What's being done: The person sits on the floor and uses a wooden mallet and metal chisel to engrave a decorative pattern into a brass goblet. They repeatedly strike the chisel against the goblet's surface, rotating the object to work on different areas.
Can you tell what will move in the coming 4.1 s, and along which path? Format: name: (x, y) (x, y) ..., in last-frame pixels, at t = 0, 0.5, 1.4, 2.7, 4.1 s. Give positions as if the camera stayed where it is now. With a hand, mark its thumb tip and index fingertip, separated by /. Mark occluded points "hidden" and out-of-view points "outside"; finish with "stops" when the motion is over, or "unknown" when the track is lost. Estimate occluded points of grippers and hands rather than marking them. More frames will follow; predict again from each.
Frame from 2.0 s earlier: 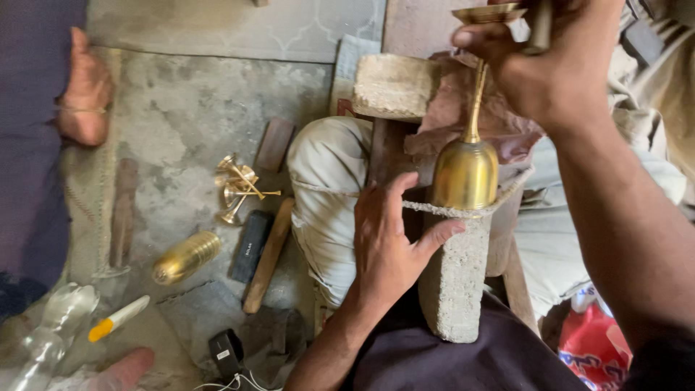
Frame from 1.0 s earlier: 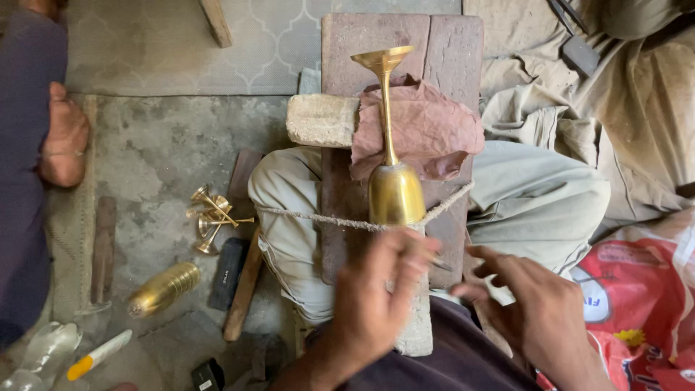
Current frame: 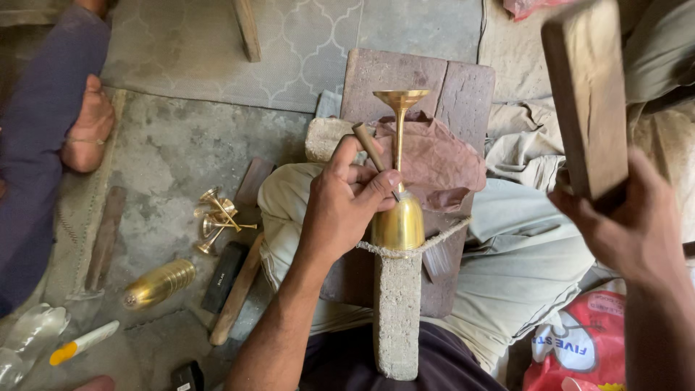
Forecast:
metal chisel: (376, 159) (374, 156) (368, 178) (413, 188) (442, 183)
wooden mallet stick: (595, 136) (477, 69) (461, 35) (593, 118) (643, 123)
left hand: (394, 172)/(380, 153) (393, 174)/(379, 162) (397, 185)/(375, 191) (434, 196)/(414, 187) (447, 204)/(432, 180)
right hand: (556, 196)/(587, 157) (536, 64)/(525, 36) (523, 37)/(499, 13) (613, 126)/(621, 81) (610, 182)/(627, 142)

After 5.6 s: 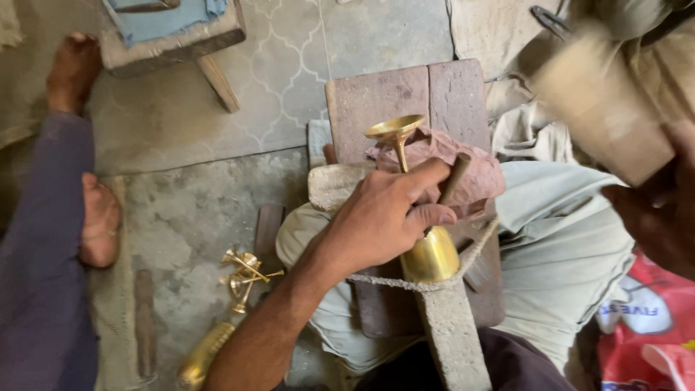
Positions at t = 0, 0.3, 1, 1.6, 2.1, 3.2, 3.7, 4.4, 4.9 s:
metal chisel: (450, 188) (464, 190) (460, 208) (453, 211) (427, 215) (395, 223) (330, 224) (416, 223) hidden
wooden mallet stick: (619, 125) (597, 187) (597, 210) (658, 198) (617, 176) (531, 143) (619, 146) (599, 164) (583, 152)
left hand: (457, 215)/(446, 182) (463, 223)/(458, 184) (420, 211)/(458, 201) (427, 218)/(453, 206) (436, 242)/(431, 207) (410, 240)/(398, 228) (356, 228)/(341, 212) (439, 222)/(418, 217) (435, 226)/(420, 220)
right hand: (603, 181)/(618, 147) (616, 213)/(632, 180) (615, 241)/(641, 206) (623, 219)/(658, 189) (638, 197)/(655, 172) (620, 177)/(586, 126) (621, 195)/(627, 145) (624, 172)/(629, 140) (572, 159)/(567, 134)

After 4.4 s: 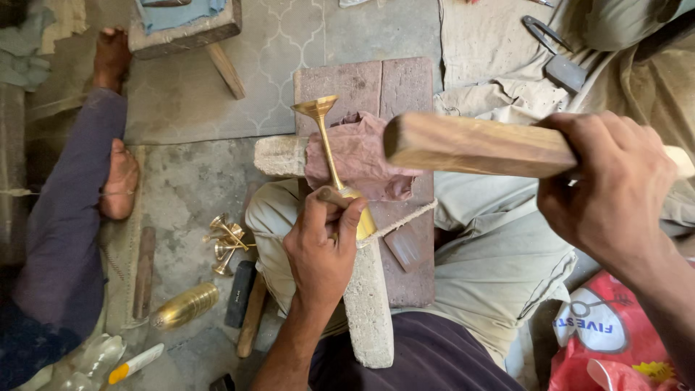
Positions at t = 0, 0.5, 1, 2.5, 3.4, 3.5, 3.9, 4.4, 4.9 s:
metal chisel: (340, 201) hidden hidden (374, 189) (378, 194) (379, 196) (303, 203) (285, 199) (287, 189)
wooden mallet stick: (527, 152) (499, 138) (494, 141) (479, 136) (498, 144) (490, 171) (529, 172) (565, 186) (355, 83)
left hand: (361, 202)/(344, 197) (364, 207)/(351, 200) (364, 202)/(346, 189) (385, 203)/(367, 184) (388, 209)/(372, 193) (389, 209)/(375, 188) (331, 209)/(320, 200) (303, 199)/(289, 195) (303, 194)/(295, 190)
right hand: (554, 161)/(550, 127) (494, 146)/(478, 120) (502, 148)/(487, 116) (501, 172)/(495, 138) (515, 179)/(510, 152) (511, 183)/(507, 157) (526, 211)/(542, 186) (525, 236)/(556, 222) (428, 112)/(378, 50)

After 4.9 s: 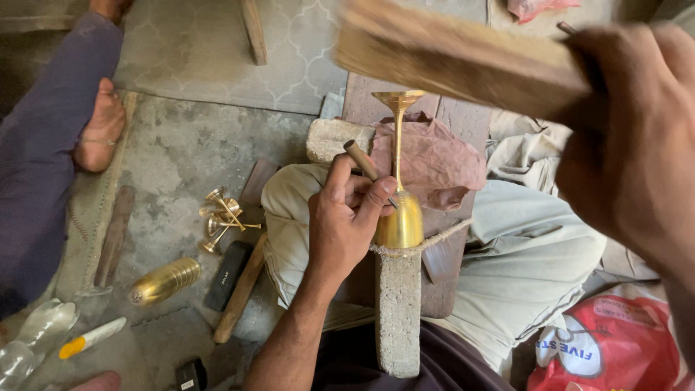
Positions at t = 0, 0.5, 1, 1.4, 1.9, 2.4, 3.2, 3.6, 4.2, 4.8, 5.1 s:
metal chisel: (369, 171) (360, 188) (370, 187) (401, 189) (424, 183) (433, 186) (419, 211) (439, 206) (452, 195) (458, 196) (458, 200)
wooden mallet stick: (516, 76) (458, 100) (440, 92) (536, 123) (568, 135) (571, 148) (611, 121) (588, 167) (601, 159) (576, 175) (636, 145)
left hand: (391, 179)/(374, 173) (384, 190)/(367, 199) (396, 193)/(375, 197) (423, 195)/(401, 182) (443, 195)/(425, 179) (451, 202)/(430, 180) (445, 214)/(426, 201) (451, 216)/(443, 192) (463, 211)/(450, 191) (468, 214)/(451, 193) (464, 221)/(452, 197)
right hand: (587, 123)/(576, 48) (496, 71)/(474, 46) (563, 111)/(527, 64) (618, 132)/(587, 85) (621, 156)/(619, 106) (612, 174)/(624, 136) (602, 181)/(620, 147) (608, 181)/(617, 156) (590, 194)/(601, 170) (596, 201)/(600, 182) (601, 208)/(609, 185)

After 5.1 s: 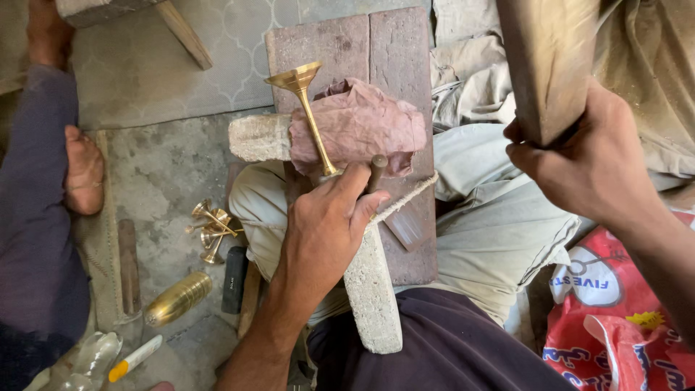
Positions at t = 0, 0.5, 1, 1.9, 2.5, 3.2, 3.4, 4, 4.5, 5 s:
metal chisel: (374, 179) (262, 190) (293, 156) (361, 219) (343, 212) (327, 200) (322, 198) (310, 205) (300, 200) (291, 205)
wooden mallet stick: (552, 71) (638, 125) (566, 223) outside (643, 218) (635, 139) outside (527, 112) (443, 86) (403, 116)
left hand: (385, 199)/(366, 177) (294, 195)/(284, 187) (305, 180)/(300, 161) (349, 214)/(357, 209) (345, 211)/(342, 198) (334, 207)/(320, 195) (331, 207)/(314, 190) (320, 214)/(303, 197) (313, 214)/(299, 201) (304, 216)/(296, 212)
right hand: (529, 152)/(531, 125) (543, 181)/(564, 173) (525, 253)/(559, 234) (638, 278)/(665, 282) (647, 256)/(692, 247) (691, 163)/outside (660, 149)/(686, 129) (601, 118)/(593, 83) (508, 104)/(477, 69) (475, 104)/(426, 73)

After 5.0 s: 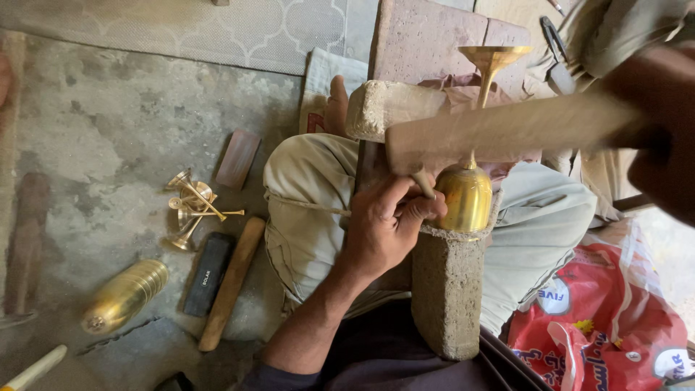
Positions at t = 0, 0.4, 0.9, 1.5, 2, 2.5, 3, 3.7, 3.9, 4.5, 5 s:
metal chisel: (425, 187) (416, 186) (448, 142) (519, 143) (521, 156) (508, 164) (487, 163) (460, 162) (457, 166) (489, 180) (504, 211)
wooden mallet stick: (548, 125) (528, 90) (634, 180) (666, 172) (660, 159) outside outside (613, 108) (598, 133) (655, 196) (635, 229)
left hand: (445, 201)/(431, 195) (437, 208)/(424, 202) (465, 167)/(450, 143) (510, 174)/(513, 136) (501, 175)/(517, 153) (497, 183)/(510, 151) (481, 184)/(490, 151) (480, 183)/(453, 170) (475, 183)/(451, 169) (489, 207)/(501, 168) (475, 206)/(525, 205)
right hand: (653, 133)/(608, 95) (618, 131)/(584, 88) (587, 240)/(603, 233) (595, 215)/(619, 199) (581, 212)/(605, 190) (613, 202)/(641, 179) (636, 180)/(660, 153) (679, 144)/outside (670, 152)/(684, 111) (611, 247)/(612, 249) (628, 235)/(636, 228)

